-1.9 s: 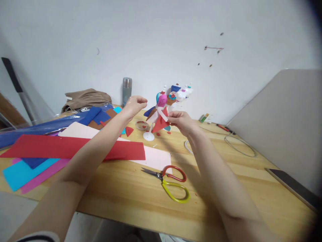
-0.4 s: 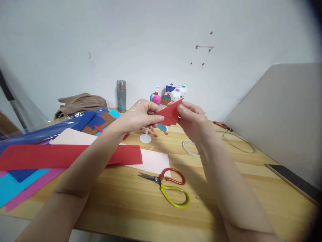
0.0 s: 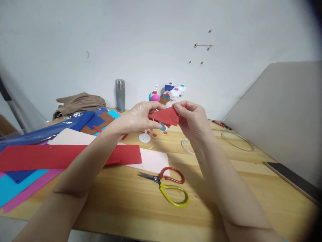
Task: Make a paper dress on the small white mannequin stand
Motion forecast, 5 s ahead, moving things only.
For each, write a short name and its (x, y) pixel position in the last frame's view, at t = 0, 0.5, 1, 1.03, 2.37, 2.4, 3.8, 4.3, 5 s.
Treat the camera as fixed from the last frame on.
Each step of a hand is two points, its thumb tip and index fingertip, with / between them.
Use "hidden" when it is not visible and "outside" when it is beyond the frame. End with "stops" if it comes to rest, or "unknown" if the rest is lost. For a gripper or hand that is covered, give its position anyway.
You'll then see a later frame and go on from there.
small folded red paper piece: (167, 117) (161, 119) (162, 120) (161, 120) (164, 115) (164, 115) (160, 118) (161, 109) (160, 109)
left hand: (164, 127)/(166, 118) (158, 113)/(162, 109) (157, 108)/(159, 113) (156, 108)/(158, 113) (154, 114)/(160, 109) (154, 114)/(160, 109) (156, 110)/(157, 112) (155, 109)/(155, 107) (153, 103)/(154, 102)
right hand: (170, 106)/(175, 110) (163, 115)/(165, 112) (176, 106)/(165, 112) (177, 107)/(164, 111) (171, 111)/(171, 108) (171, 112)/(171, 109) (166, 114)/(168, 112) (167, 113)/(169, 112) (167, 112)/(171, 110)

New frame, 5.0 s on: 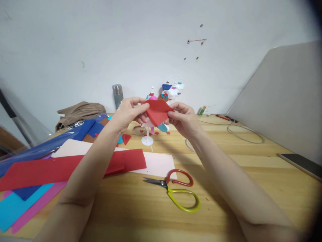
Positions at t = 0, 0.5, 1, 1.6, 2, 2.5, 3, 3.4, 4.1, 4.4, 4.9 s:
small folded red paper piece: (158, 112) (159, 108) (159, 113) (156, 113) (153, 113) (160, 116) (161, 124) (162, 126) (161, 109) (162, 115) (163, 116)
left hand: (150, 107)/(152, 105) (148, 105)/(152, 105) (146, 105)/(149, 107) (160, 112)/(155, 113) (154, 112)/(153, 111) (159, 119)/(157, 120) (158, 125)/(155, 128) (159, 126)/(156, 128) (156, 110)/(158, 114) (148, 110)/(158, 104) (162, 118)/(158, 120)
right hand: (165, 114)/(169, 111) (169, 111)/(172, 108) (174, 113)/(172, 113) (164, 116)/(166, 108) (166, 120)/(158, 113) (158, 120)/(165, 122) (161, 118)/(165, 121) (166, 108)/(170, 115) (168, 109)/(167, 114) (169, 112)/(170, 107) (166, 115)/(167, 97)

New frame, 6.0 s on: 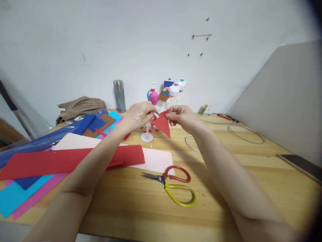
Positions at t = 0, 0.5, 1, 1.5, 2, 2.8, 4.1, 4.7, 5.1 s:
small folded red paper piece: (163, 122) (158, 117) (170, 118) (172, 118) (166, 114) (160, 111) (165, 114) (164, 112) (162, 112)
left hand: (151, 114)/(156, 115) (153, 108)/(154, 109) (149, 110)/(153, 107) (158, 106)/(151, 117) (162, 116)/(159, 119) (158, 114)/(159, 116) (157, 115)/(156, 115) (161, 109)/(158, 113) (161, 110)/(153, 118)
right hand: (161, 117)/(168, 117) (161, 113)/(166, 114) (172, 113)/(175, 111) (173, 111)/(174, 107) (169, 110)/(171, 109) (168, 107)/(174, 109) (165, 111)/(168, 111) (166, 104)/(174, 110) (166, 104)/(172, 110)

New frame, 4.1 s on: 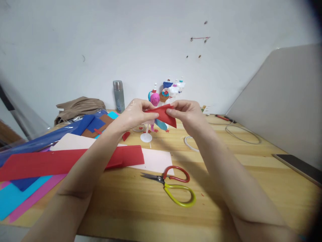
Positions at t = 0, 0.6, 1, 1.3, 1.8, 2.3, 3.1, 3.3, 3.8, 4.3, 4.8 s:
small folded red paper piece: (165, 115) (164, 113) (162, 113) (162, 113) (162, 108) (164, 105) (161, 110) (164, 107) (165, 109) (162, 114) (170, 102)
left hand: (157, 116)/(156, 116) (161, 110)/(158, 113) (161, 111)/(153, 119) (164, 112)/(153, 119) (165, 116)/(158, 122) (165, 124)/(163, 121) (152, 92)/(151, 104) (158, 96)/(155, 108) (163, 114)/(161, 118) (161, 119)/(157, 124) (159, 113)/(156, 117)
right hand: (164, 112)/(168, 112) (166, 105)/(174, 111) (166, 105)/(171, 110) (163, 109)/(164, 109) (161, 110)/(165, 109) (164, 107)/(169, 110) (162, 110)/(165, 112) (164, 107)/(169, 110) (163, 112)/(165, 110) (164, 111)/(166, 116) (171, 102)/(174, 107)

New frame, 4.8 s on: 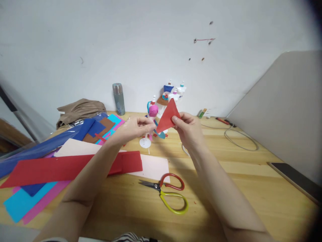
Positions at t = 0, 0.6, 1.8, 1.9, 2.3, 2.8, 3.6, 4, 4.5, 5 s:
small folded red paper piece: (169, 116) (159, 136) (159, 126) (159, 127) (159, 131) (160, 131) (157, 130) (160, 128) (162, 127) (164, 129)
left hand: (157, 128)/(154, 130) (151, 137)/(146, 142) (157, 123)/(156, 130) (159, 124)/(157, 130) (163, 130)/(157, 135) (164, 127)/(159, 135) (156, 129)/(158, 132) (155, 132)/(157, 133) (157, 131)/(151, 137) (158, 125)/(152, 136)
right hand: (169, 118)/(172, 121) (159, 134)/(158, 133) (167, 123)/(166, 120) (167, 122)/(166, 122) (160, 129)/(163, 128) (159, 127)/(164, 129) (158, 131)/(160, 129) (160, 128)/(164, 126) (161, 127)/(162, 125) (162, 123)/(164, 125)

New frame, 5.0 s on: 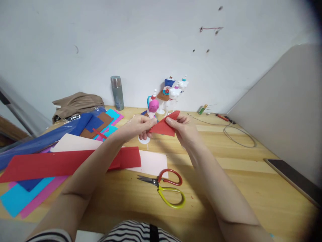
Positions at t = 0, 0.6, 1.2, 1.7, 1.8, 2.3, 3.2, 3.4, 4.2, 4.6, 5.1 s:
small folded red paper piece: (165, 126) (166, 126) (163, 127) (166, 128) (166, 129) (162, 130) (170, 133) (160, 128) (153, 124) stops
left hand: (158, 121)/(151, 133) (158, 127)/(153, 131) (158, 123)/(151, 134) (159, 129)/(157, 130) (159, 129)/(156, 131) (155, 132)/(151, 134) (141, 117)/(140, 119) (146, 121)/(151, 117) (145, 116)/(146, 106) (150, 121)/(150, 107) (150, 123)/(149, 103)
right hand: (163, 119)/(164, 121) (164, 118)/(166, 121) (162, 118)/(164, 122) (164, 117)/(166, 118) (164, 118)/(166, 117) (162, 118)/(166, 124) (168, 128)/(171, 127) (158, 125)/(161, 125) (154, 120)/(156, 121) (152, 119)/(155, 122) (152, 118)/(155, 119)

